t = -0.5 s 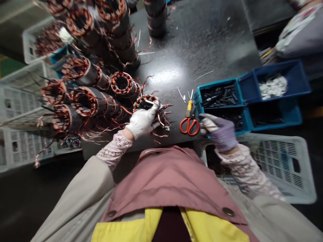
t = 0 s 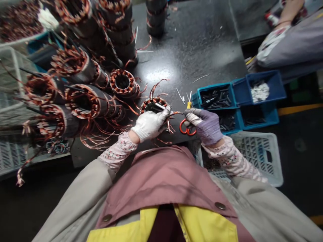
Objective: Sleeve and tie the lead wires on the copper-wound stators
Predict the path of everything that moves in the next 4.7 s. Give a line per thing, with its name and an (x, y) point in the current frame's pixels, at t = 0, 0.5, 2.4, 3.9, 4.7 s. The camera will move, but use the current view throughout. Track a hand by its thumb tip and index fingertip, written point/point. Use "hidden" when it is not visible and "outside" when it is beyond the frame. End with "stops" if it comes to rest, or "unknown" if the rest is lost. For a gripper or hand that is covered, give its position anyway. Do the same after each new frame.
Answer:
copper-wound stator: (154, 110) (155, 110) (146, 110) (133, 112) (133, 111)
short black insulating sleeve: (186, 114) (184, 113) (172, 115) hidden hidden
left hand: (163, 125)/(168, 106) (163, 125)/(170, 105) (158, 126)/(161, 105) (156, 128)/(164, 109) (154, 129)/(158, 106)
right hand: (183, 113)/(182, 111) (182, 111)/(184, 113) (220, 117)/(218, 117) (169, 118)/(164, 116) (221, 118)/(213, 119)

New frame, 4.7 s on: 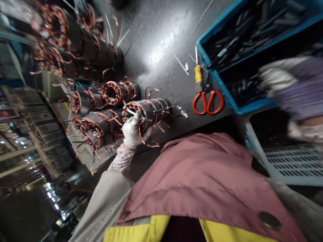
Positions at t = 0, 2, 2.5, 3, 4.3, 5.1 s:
copper-wound stator: (135, 113) (135, 115) (132, 122) (137, 120) (137, 115) (141, 115)
left hand: (150, 128)/(138, 109) (148, 129)/(136, 114) (145, 133)/(136, 122) (146, 130)/(137, 122) (154, 130)/(146, 115) (160, 125)/(150, 110)
right hand: (253, 77)/(240, 81) (215, 104)/(214, 103) (173, 108)/(174, 108) (176, 109)/(174, 108) (176, 106)/(176, 108) (185, 101)/(181, 99)

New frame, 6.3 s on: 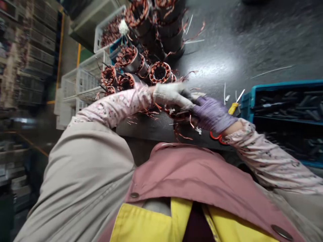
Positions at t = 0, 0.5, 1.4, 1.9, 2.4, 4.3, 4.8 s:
copper-wound stator: (182, 106) (183, 105) (175, 108) (162, 122) stops
copper-wound stator: (183, 108) (183, 108) (183, 108) (183, 108) (184, 110) (179, 109) (193, 85)
left hand: (185, 108)/(179, 108) (171, 111)/(169, 111) (179, 127)/(183, 125) (172, 131)/(172, 128) (186, 99)/(188, 98) (186, 128)/(186, 126) (195, 91)/(196, 93)
right hand: (186, 116)/(183, 107) (185, 117)/(181, 107) (208, 75)/(201, 76) (184, 97)/(185, 98) (184, 120)/(187, 112) (174, 96)/(173, 96) unknown

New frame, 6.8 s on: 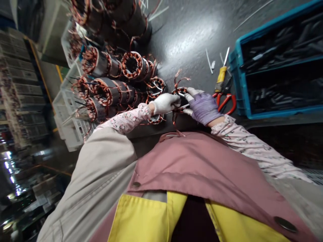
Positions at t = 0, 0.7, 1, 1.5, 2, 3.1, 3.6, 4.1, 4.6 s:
copper-wound stator: (181, 99) (178, 101) (180, 101) (181, 82) (171, 70) stops
left hand: (175, 106)/(178, 105) (183, 112)/(182, 113) (179, 112)/(179, 110) (185, 88)/(186, 88) (175, 80)/(173, 80) (191, 86)/(187, 94) (171, 101)/(169, 107) (184, 114)/(186, 107) (178, 106)/(177, 112)
right hand: (182, 109)/(183, 94) (182, 106)/(181, 96) (182, 88)/(178, 86) (195, 91)/(196, 87) (184, 96)/(188, 94) (187, 107)/(187, 98) (181, 108)/(182, 109) (189, 112)/(188, 104) (185, 110)/(185, 105)

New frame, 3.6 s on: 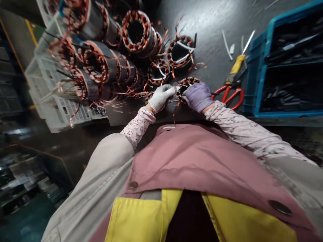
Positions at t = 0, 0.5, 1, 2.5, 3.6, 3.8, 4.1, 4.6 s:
copper-wound stator: (188, 91) (190, 92) (188, 90) (181, 91) stops
left hand: (176, 89)/(173, 94) (187, 105)/(189, 97) (183, 95)/(180, 101) (185, 89)/(189, 85) (284, 74)/(279, 79) (265, 92)/(261, 91) (266, 106)/(263, 110) (246, 120)/(267, 130)
right hand: (184, 98)/(184, 99) (192, 103)/(192, 95) (189, 100)/(189, 95) (180, 68)/(184, 70) outside outside outside (274, 92)/(261, 94)

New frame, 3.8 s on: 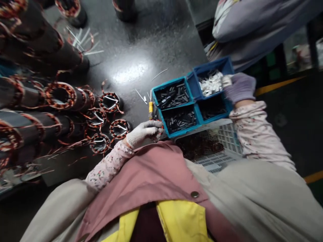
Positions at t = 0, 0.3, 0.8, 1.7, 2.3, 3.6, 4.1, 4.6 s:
black pen: (166, 101) (166, 101) (166, 101) (165, 104) hidden (125, 127) (94, 116) (104, 119)
left hand: (158, 130)/(161, 126) (155, 142)/(160, 141) (156, 148)/(165, 153) (124, 154)/(128, 145) (106, 161)/(118, 154) (104, 158)/(112, 156) unknown
right hand: (222, 77)/(222, 84) (208, 74)/(219, 73) (161, 130)/(159, 129) (161, 104)/(165, 100) unknown

